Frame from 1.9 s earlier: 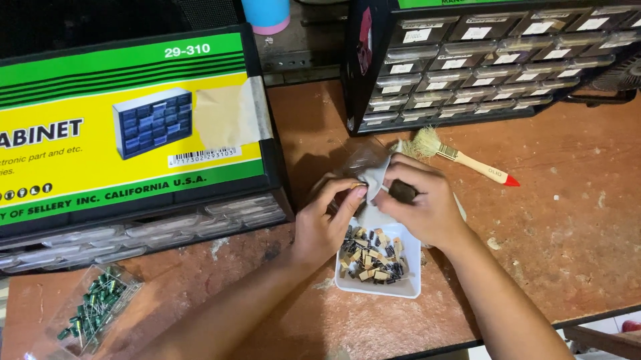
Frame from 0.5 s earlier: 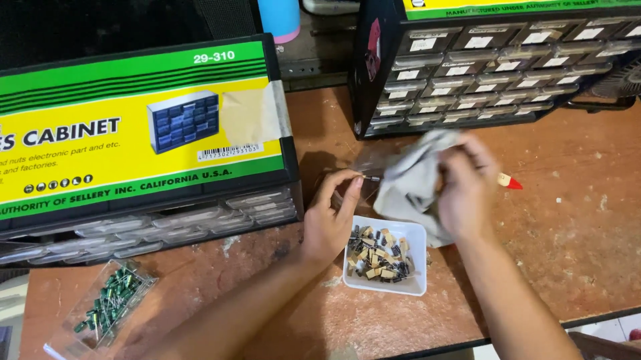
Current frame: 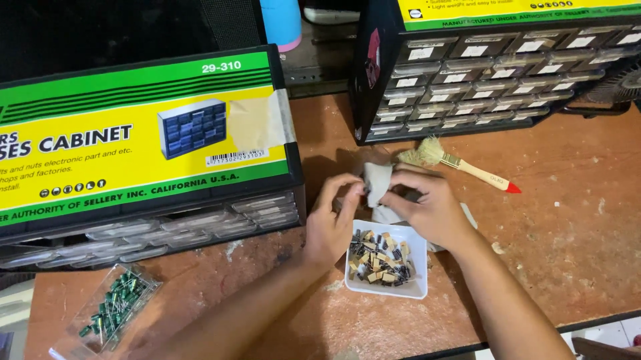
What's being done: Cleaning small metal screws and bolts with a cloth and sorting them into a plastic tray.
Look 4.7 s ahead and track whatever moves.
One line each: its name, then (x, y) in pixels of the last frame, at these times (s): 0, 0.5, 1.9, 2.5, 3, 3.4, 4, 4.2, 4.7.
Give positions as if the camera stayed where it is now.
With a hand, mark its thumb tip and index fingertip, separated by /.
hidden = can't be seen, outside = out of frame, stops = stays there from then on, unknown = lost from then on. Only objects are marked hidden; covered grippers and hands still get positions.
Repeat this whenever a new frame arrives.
light gray cloth: (381, 190) (379, 188) (434, 175) (418, 183) (417, 182) (414, 185) (403, 203) (392, 207) (399, 207)
left hand: (357, 189)/(357, 180) (370, 198)/(368, 183) (393, 202)/(396, 197) (392, 258)/(398, 253) (375, 251)/(385, 253) (389, 230)/(389, 235) (366, 196)/(371, 191) (365, 195)/(371, 190) (363, 194)/(365, 186)
right hand: (373, 191)/(376, 196) (373, 196)/(369, 182) (466, 125)/(473, 120) (434, 138)/(440, 135) (432, 139)/(438, 136) (427, 143)/(432, 140) (401, 181)/(398, 166) (385, 196)/(379, 189) (384, 185)/(382, 186)

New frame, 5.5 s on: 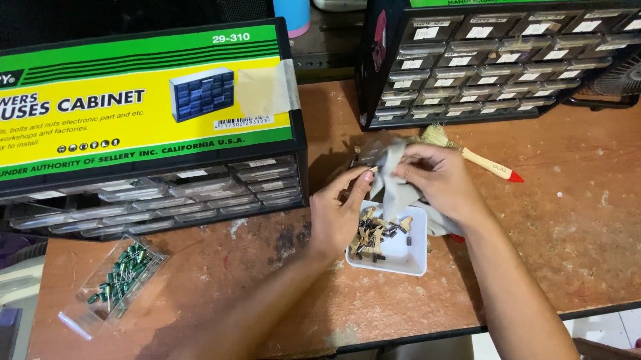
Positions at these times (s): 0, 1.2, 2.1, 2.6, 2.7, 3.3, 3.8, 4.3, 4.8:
light gray cloth: (397, 185) (390, 185) (387, 187) (386, 192) (388, 192) (390, 193) (393, 181) (425, 180) (402, 174)
left hand: (368, 177)/(370, 170) (362, 171)/(364, 165) (367, 176)/(366, 163) (369, 177)/(364, 162) (372, 179)/(364, 165) (378, 185)/(376, 166) (371, 177)/(369, 164) (354, 174)/(357, 154) (364, 177)/(367, 173)
right hand: (386, 169)/(387, 168) (380, 171)/(381, 167) (378, 174)/(380, 172) (378, 186)/(375, 165) (381, 186)/(379, 141) (380, 177)/(380, 163) (398, 162)/(397, 150) (456, 152)/(443, 148) (408, 148)/(427, 131)

